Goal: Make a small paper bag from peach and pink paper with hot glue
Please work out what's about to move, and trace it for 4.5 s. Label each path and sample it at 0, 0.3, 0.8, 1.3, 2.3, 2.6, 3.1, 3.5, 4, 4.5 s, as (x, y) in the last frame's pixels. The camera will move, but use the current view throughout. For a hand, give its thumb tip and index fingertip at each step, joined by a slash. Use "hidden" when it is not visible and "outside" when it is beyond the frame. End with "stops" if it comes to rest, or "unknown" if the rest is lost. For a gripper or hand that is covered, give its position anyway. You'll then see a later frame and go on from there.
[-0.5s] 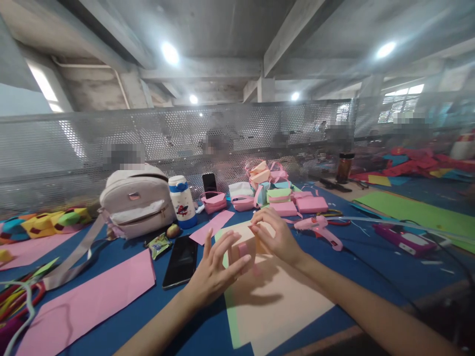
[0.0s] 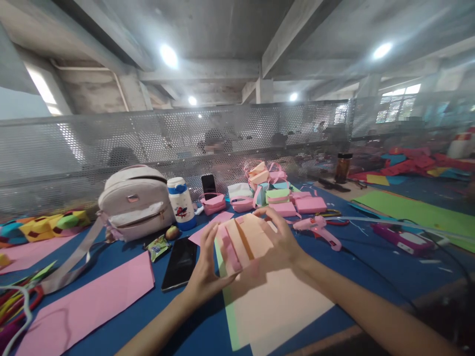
peach paper bag with pink strap: (242, 243) (226, 231) (210, 226) (212, 227) (220, 232) (222, 232) (229, 235) (237, 242) (227, 272) (226, 266)
left hand: (237, 263)/(216, 226) (222, 247)/(198, 214) (214, 233)/(187, 216) (216, 237)/(188, 216) (225, 244)/(197, 217) (226, 246)/(195, 217) (233, 257)/(200, 220) (212, 236)/(201, 217) (230, 247)/(219, 259) (226, 243)/(211, 252)
right hand: (260, 219)/(255, 217) (255, 218)/(246, 216) (242, 238)/(234, 238) (238, 250)/(240, 251) (238, 242)/(243, 250) (237, 244)/(241, 252) (237, 245)/(247, 252) (248, 232)/(251, 232) (243, 261)/(248, 257) (245, 243)/(241, 241)

